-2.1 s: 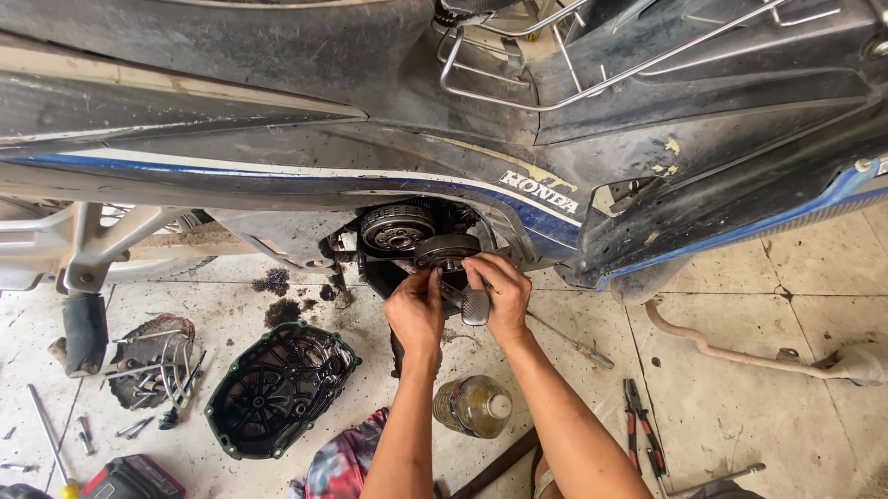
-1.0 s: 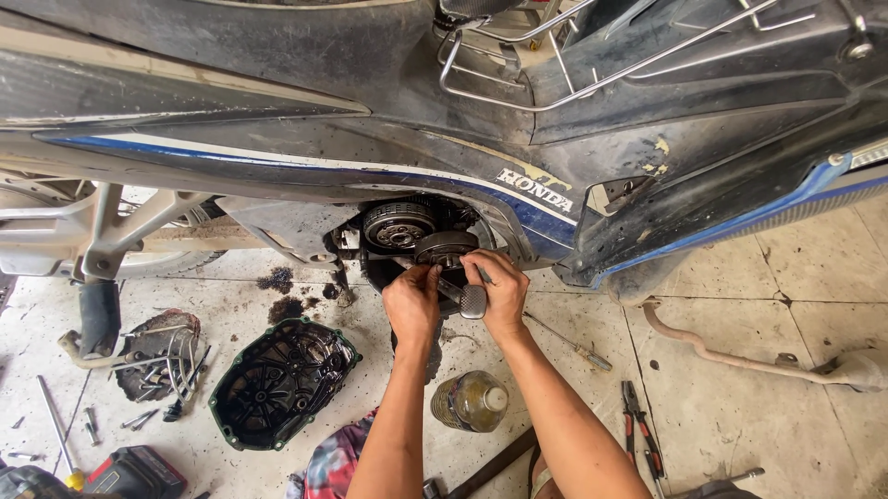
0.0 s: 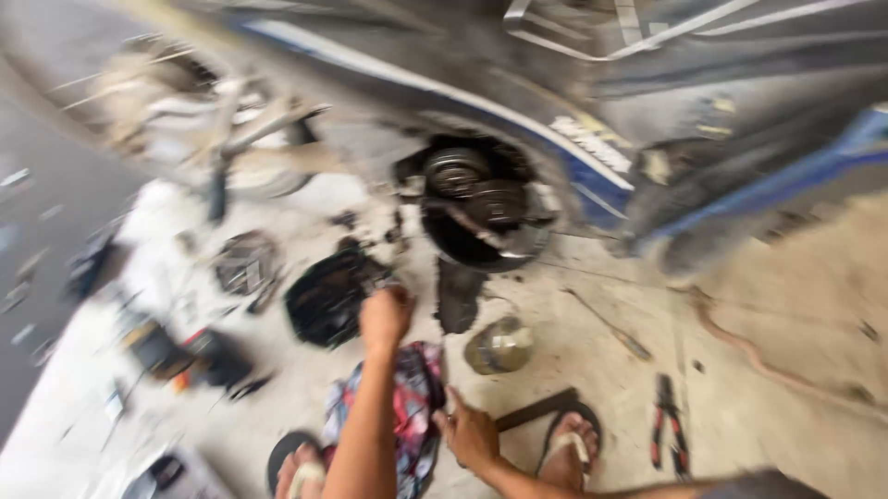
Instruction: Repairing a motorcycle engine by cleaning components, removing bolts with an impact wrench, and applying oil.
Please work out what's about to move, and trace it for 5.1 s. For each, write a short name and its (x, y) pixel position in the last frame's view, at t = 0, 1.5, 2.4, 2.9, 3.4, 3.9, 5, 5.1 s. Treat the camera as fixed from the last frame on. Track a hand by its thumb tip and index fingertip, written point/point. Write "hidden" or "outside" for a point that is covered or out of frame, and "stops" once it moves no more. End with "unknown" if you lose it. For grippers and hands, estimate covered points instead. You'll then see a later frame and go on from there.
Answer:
yellow and red handled screwdriver: hidden (212, 410) (395, 409) (420, 344) (417, 333) (397, 335) (440, 345) (456, 341)
red and grey patterned rag: (393, 413) (381, 427) outside (428, 436) (428, 433) (427, 431) (416, 428) (416, 428)
small dark screw: hidden hidden hidden hidden hidden (344, 283) (405, 244) (443, 234)
left hand: (410, 300)/(406, 298) (195, 393)/(192, 407) (362, 457)/(373, 433) (356, 298)/(350, 307) (367, 302)/(358, 308) (345, 289)/(344, 284) (394, 239)/(406, 233) (435, 229)/(442, 225)
right hand: (439, 417)/(452, 387) (365, 408)/(367, 403) (395, 472)/(384, 424) (407, 388)/(404, 361) (408, 375)/(408, 355) (413, 379)/(414, 357) (450, 397)/(459, 381) (456, 401)/(469, 384)

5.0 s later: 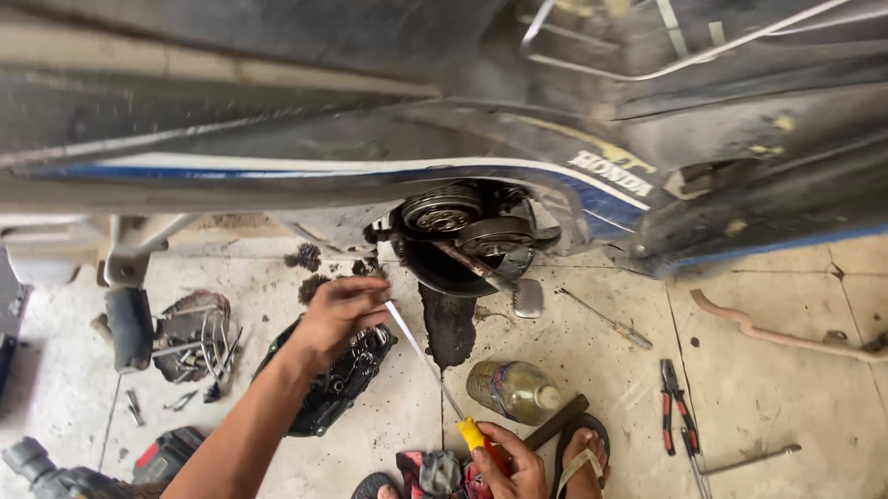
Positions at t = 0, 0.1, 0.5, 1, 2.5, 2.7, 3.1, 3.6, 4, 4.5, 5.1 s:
yellow and red handled screwdriver: (452, 401) (468, 390) (493, 376) (500, 375) (490, 368) (499, 370) (497, 378) stops
small dark screw: (386, 299) (429, 281) (482, 247) hidden hidden hidden hidden hidden hidden hidden hidden
left hand: (372, 299)/(383, 284) (420, 278)/(425, 268) (484, 268)/(476, 240) (479, 271)/(474, 249) (485, 271)/(472, 248) (487, 268)/(474, 244) (484, 271)/(469, 249) (487, 269)/(473, 248) (491, 269)/(473, 248) (484, 275)/(472, 253) (492, 270)/(478, 252)
right hand: (479, 458)/(480, 431) (485, 458)/(492, 432) (491, 442)/(503, 404) (501, 441)/(511, 404) (516, 446)/(498, 435) (516, 457)/(512, 430) (517, 451)/(513, 423) (519, 434)/(484, 414) (524, 431)/(488, 409) (527, 429)/(503, 406) (512, 425)/(507, 396)

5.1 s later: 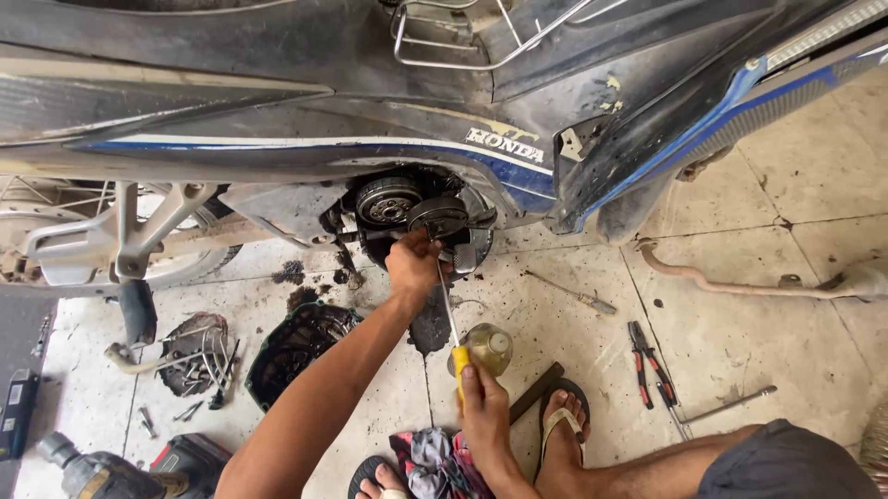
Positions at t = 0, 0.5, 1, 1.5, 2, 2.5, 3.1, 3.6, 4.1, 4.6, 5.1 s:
yellow and red handled screwdriver: (457, 337) (448, 339) (453, 336) (454, 339) (455, 336) (461, 335) (459, 335) (464, 329) (463, 328) (456, 340) (412, 370)
left hand: (438, 247)/(426, 235) (436, 248)/(426, 235) (438, 243)/(427, 235) (437, 247)/(428, 238) (438, 244)/(426, 237) (436, 241)/(427, 238) (442, 243)/(431, 236) (439, 238)/(427, 232) (440, 237)/(429, 232) (438, 246)/(424, 238) (302, 339)/(311, 339)
right hand: (468, 372)/(463, 351) (466, 373)/(453, 355) (479, 366)/(455, 367) (473, 374)/(462, 354) (481, 372)/(462, 377) (476, 374)/(472, 363) (476, 371)/(462, 360) (473, 370)/(476, 345) (471, 373)/(479, 343) (472, 372)/(456, 361) (422, 423)/(426, 404)

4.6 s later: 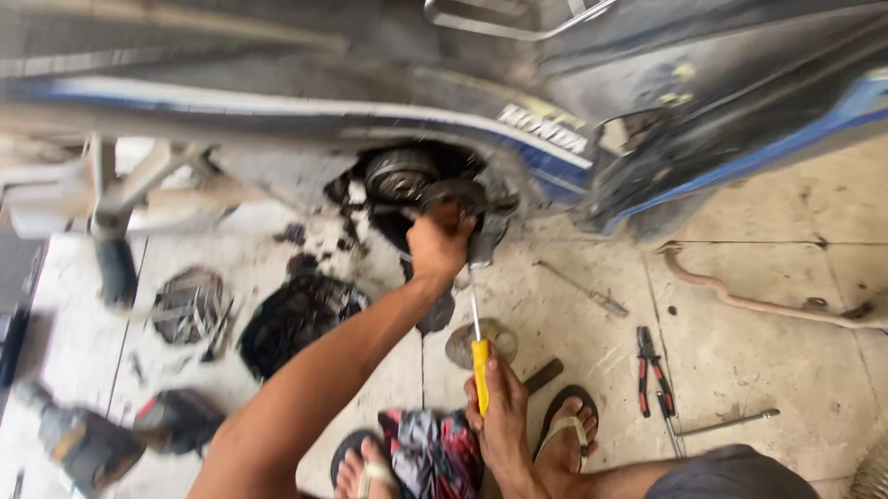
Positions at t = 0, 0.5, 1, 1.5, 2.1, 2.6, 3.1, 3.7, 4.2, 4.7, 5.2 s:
yellow and red handled screwdriver: (477, 328) (425, 349) (412, 331) (411, 337) (410, 339) (408, 340) (411, 338) (413, 337) (412, 339) (402, 349) (389, 365)
left hand: (468, 225)/(453, 214) (316, 306)/(325, 306) (344, 303)/(346, 292) (306, 308)/(308, 289) (261, 321)/(264, 305) (315, 327)/(318, 339) (312, 330)/(315, 338) (315, 335)/(319, 344) (314, 330)/(313, 328) (299, 312)/(292, 312) (301, 302)/(307, 293)
right hand: (491, 365)/(474, 349) (431, 406)/(437, 386) (414, 382)/(421, 367) (413, 382)/(422, 367) (414, 386)/(425, 371) (413, 386)/(422, 369) (418, 385)/(426, 371) (420, 383)/(427, 370) (417, 383)/(425, 371) (412, 393)/(421, 375) (405, 403)/(412, 382)

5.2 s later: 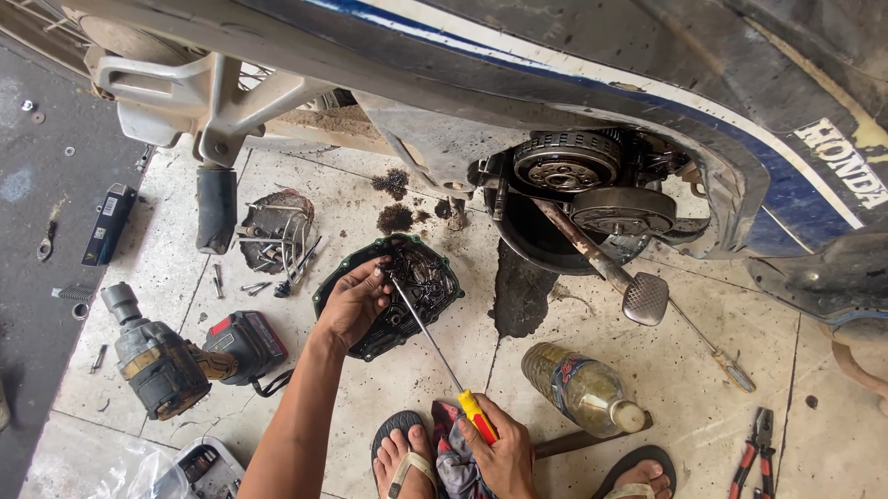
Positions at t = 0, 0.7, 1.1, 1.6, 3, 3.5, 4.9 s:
yellow and red handled screwdriver: (452, 371) (452, 368) (477, 373) (535, 382) (570, 372) (571, 371) (581, 378)
small dark screw: (388, 273) (390, 277) (420, 283) (557, 267) hidden hidden hidden
left hand: (379, 272)/(387, 264) (385, 273)/(386, 277) (419, 269)/(422, 275) (556, 268)/(556, 244) (572, 258)/(569, 252) (585, 260)/(585, 257) (579, 249)/(576, 248)
right hand: (461, 423)/(473, 397) (464, 418)/(478, 390) (490, 422)/(502, 390) (515, 451)/(537, 436) (565, 458)/(571, 428) (569, 451)/(555, 419) (559, 453)/(587, 420)

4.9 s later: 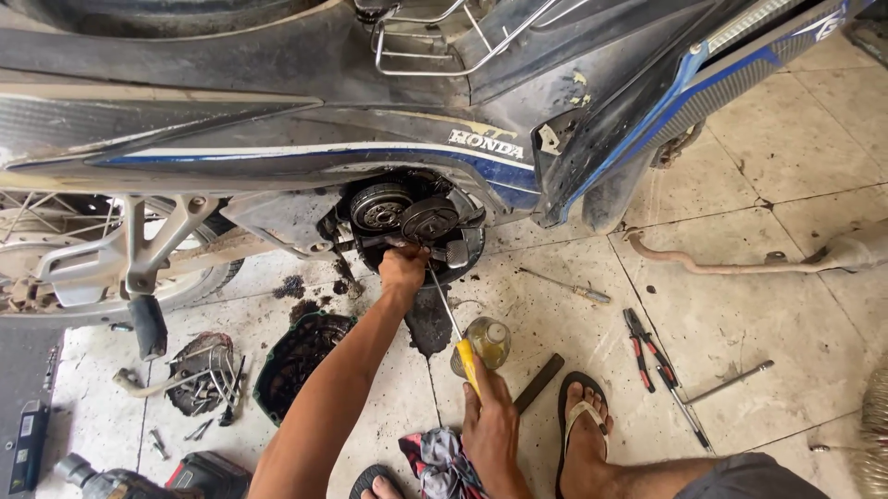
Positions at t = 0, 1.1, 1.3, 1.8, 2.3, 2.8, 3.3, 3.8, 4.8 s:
yellow and red handled screwdriver: (458, 330) (448, 333) (458, 331) (460, 329) (463, 330) (459, 331) (456, 348) (475, 354) (471, 354)
left hand: (425, 255)/(425, 256) (427, 255)/(427, 257) (427, 252)/(424, 252) (428, 250)/(425, 251) (427, 252)/(424, 251) (430, 249)/(423, 251) (404, 236)/(414, 245) (408, 259)/(407, 251) (421, 251)/(414, 241)
right hand: (469, 388)/(477, 356) (475, 381)/(453, 364) (463, 389)/(474, 347) (470, 379)/(474, 343) (467, 374)/(477, 345) (462, 371)/(474, 346) (475, 380)/(467, 365) (494, 395)/(490, 375) (488, 390)/(480, 373)

